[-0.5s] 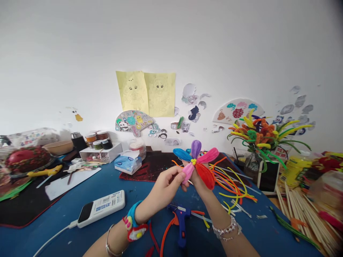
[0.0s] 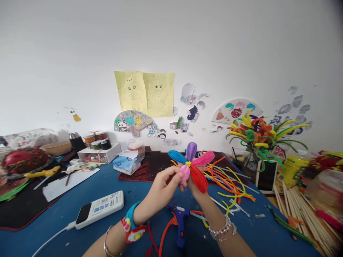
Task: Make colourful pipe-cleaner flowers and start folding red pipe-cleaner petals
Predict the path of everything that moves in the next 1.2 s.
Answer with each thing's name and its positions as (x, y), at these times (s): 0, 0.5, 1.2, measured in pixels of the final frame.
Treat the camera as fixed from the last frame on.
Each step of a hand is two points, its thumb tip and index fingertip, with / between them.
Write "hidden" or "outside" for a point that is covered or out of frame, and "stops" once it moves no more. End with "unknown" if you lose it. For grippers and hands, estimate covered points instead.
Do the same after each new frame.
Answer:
left hand: (184, 174)/(186, 184) (188, 181)/(189, 192) (166, 159)/(174, 177)
right hand: (185, 156)/(184, 169) (179, 160)/(181, 163) (178, 165)/(179, 163)

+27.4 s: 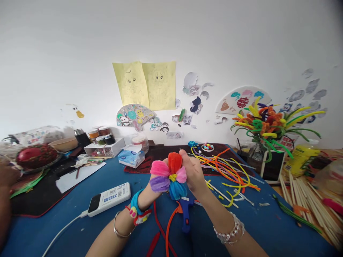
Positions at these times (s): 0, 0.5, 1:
right hand: (183, 150)/(185, 172) (178, 170)/(185, 185) (177, 179)/(182, 185)

